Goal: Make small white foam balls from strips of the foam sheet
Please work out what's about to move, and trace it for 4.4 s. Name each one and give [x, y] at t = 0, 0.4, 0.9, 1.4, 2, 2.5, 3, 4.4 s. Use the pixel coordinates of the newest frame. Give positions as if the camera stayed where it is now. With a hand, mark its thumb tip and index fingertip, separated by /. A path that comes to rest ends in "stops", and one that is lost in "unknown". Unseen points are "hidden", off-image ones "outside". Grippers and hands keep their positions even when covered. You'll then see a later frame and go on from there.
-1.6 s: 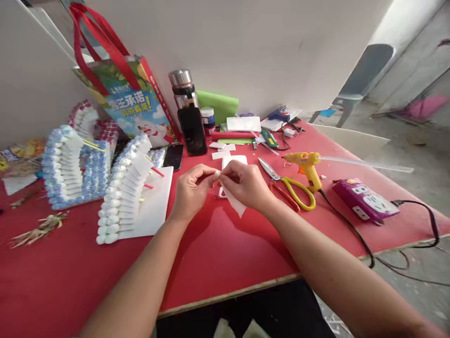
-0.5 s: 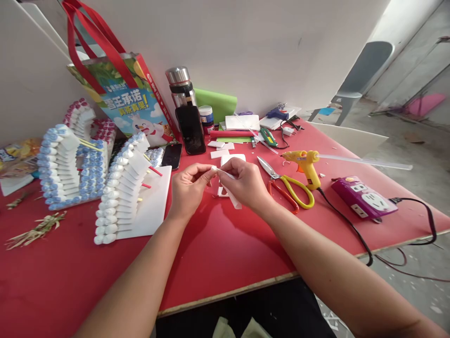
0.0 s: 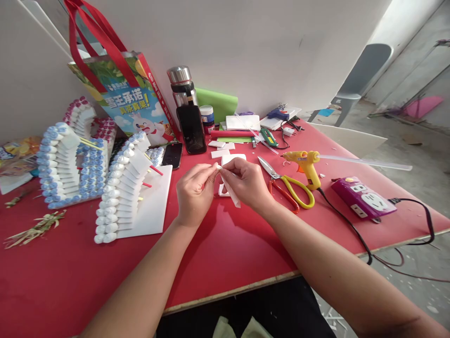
white foam strip: [229, 190] [233, 188] [232, 187] [232, 181] [225, 178] [223, 182] [223, 184] [228, 180]
left hand: [220, 173]/[223, 168] [219, 177]/[220, 173] [220, 173]/[220, 173] [216, 171]/[215, 169] [217, 170]/[216, 169] [220, 177]/[215, 174] [222, 182]/[219, 179] [218, 173]/[216, 170]
right hand: [220, 170]/[222, 176] [221, 174]/[223, 179] [221, 173]/[225, 178] [227, 161]/[216, 173] [215, 171]/[221, 176] [222, 177]/[222, 183] [221, 180]/[220, 186] [221, 168]/[217, 178]

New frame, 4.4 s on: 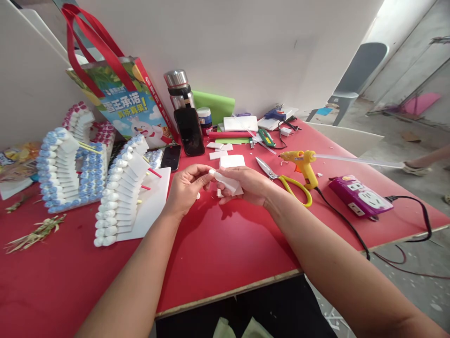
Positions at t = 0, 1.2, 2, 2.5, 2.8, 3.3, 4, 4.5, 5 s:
white foam strip: [226, 181] [216, 177] [222, 177] [221, 175] [227, 180] [217, 175] [215, 172] [216, 175] [214, 177]
right hand: [218, 169]/[215, 180] [217, 178]/[216, 183] [221, 178]/[222, 184] [217, 169]/[220, 178] [222, 167]/[218, 177] [214, 178]/[221, 178] [222, 177]/[226, 184] [219, 174]/[223, 182] [220, 179]/[218, 183]

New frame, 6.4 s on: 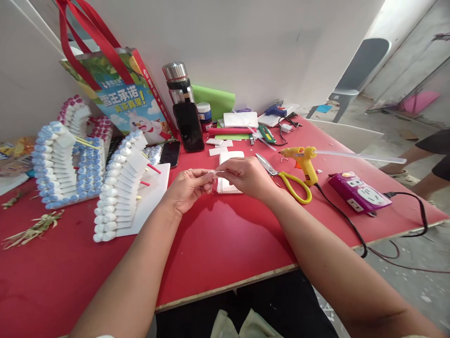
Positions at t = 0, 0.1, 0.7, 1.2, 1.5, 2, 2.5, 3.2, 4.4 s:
left hand: [216, 174]/[217, 176] [216, 174]/[216, 178] [216, 177]/[214, 176] [219, 177]/[216, 176] [220, 178]/[217, 177] [220, 178]/[218, 176] [221, 175]/[214, 171] [218, 168]/[221, 164] [221, 169]/[220, 166]
right hand: [221, 173]/[217, 176] [222, 173]/[217, 177] [235, 154]/[229, 155] [218, 175]/[219, 186] [218, 177]/[213, 185] [221, 175]/[226, 185] [221, 175]/[223, 185] [221, 172]/[219, 178] [223, 170]/[225, 177]

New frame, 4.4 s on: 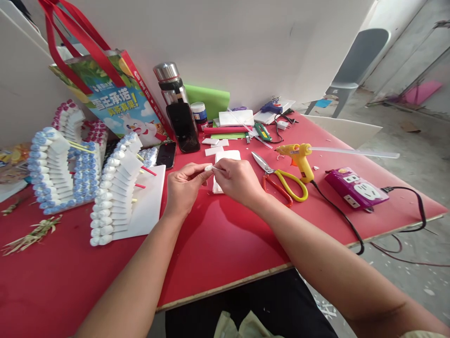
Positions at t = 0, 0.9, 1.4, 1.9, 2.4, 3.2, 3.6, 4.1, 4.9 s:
white foam strip: [210, 168] [210, 170] [208, 171] [206, 172] [211, 170] [212, 166] [205, 170] [212, 172] [207, 184]
left hand: [214, 170]/[213, 166] [214, 172]/[214, 168] [216, 172]/[211, 170] [215, 174]/[206, 173] [213, 172]/[216, 167] [208, 170]/[211, 168] [203, 174]/[210, 171] [208, 174]/[210, 173] [206, 181]/[209, 184]
right hand: [216, 171]/[218, 178] [215, 169]/[218, 177] [216, 173]/[215, 179] [213, 173]/[210, 180] [214, 171]/[215, 179] [214, 154]/[218, 174] [214, 154]/[216, 169] [217, 177]/[207, 165] [219, 182]/[212, 188]

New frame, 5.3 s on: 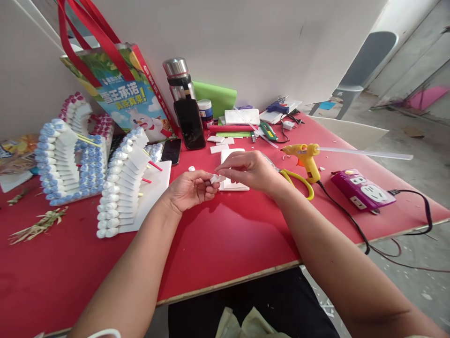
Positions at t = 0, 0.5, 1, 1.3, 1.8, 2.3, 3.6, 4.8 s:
white foam strip: [217, 178] [214, 178] [213, 177] [212, 177] [215, 167] [218, 165] [222, 165] [213, 161]
yellow hot glue gun: [306, 155] [306, 155] [306, 155] [306, 155] [306, 155] [306, 155] [306, 155] [318, 139]
left hand: [212, 177]/[214, 179] [212, 176]/[215, 179] [211, 175]/[214, 177] [211, 175]/[215, 175] [207, 169]/[210, 170] [215, 166]/[217, 166] [222, 168]/[224, 168] [210, 165]/[212, 166]
right hand: [221, 172]/[220, 178] [223, 179]/[219, 180] [224, 176]/[219, 179] [226, 176]/[220, 179] [223, 161]/[218, 155] [216, 164]/[225, 173] [234, 151]/[239, 165] [304, 149]/[303, 154]

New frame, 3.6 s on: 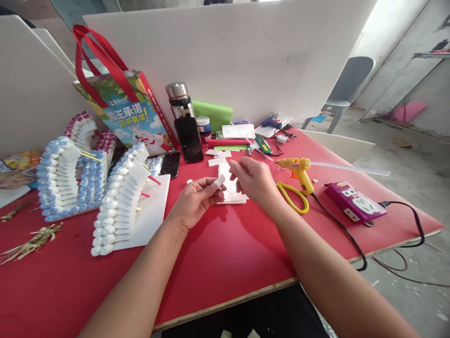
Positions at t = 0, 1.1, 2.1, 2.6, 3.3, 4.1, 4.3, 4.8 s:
white foam strip: [220, 180] [212, 176] [206, 173] [207, 174] stops
yellow hot glue gun: [298, 169] [309, 155] [241, 173] [238, 176] [242, 174] [240, 177] [242, 174] [240, 179]
thin stick with white foam ball tip: [189, 183] [185, 183] [186, 181] [186, 181] [189, 182] hidden hidden [197, 203]
left hand: [220, 183]/[222, 183] [209, 180]/[210, 181] [202, 178]/[204, 178] [203, 179]/[205, 180] [204, 179]/[207, 180] [204, 178]/[205, 178] [205, 178]/[206, 179] [212, 178]/[210, 179]
right hand: [231, 167]/[236, 180] [297, 163]/[298, 167] [234, 179]/[240, 196] [230, 183]/[240, 198] [233, 179]/[241, 193] [233, 183]/[245, 197] [234, 181]/[244, 195] [233, 186]/[243, 197]

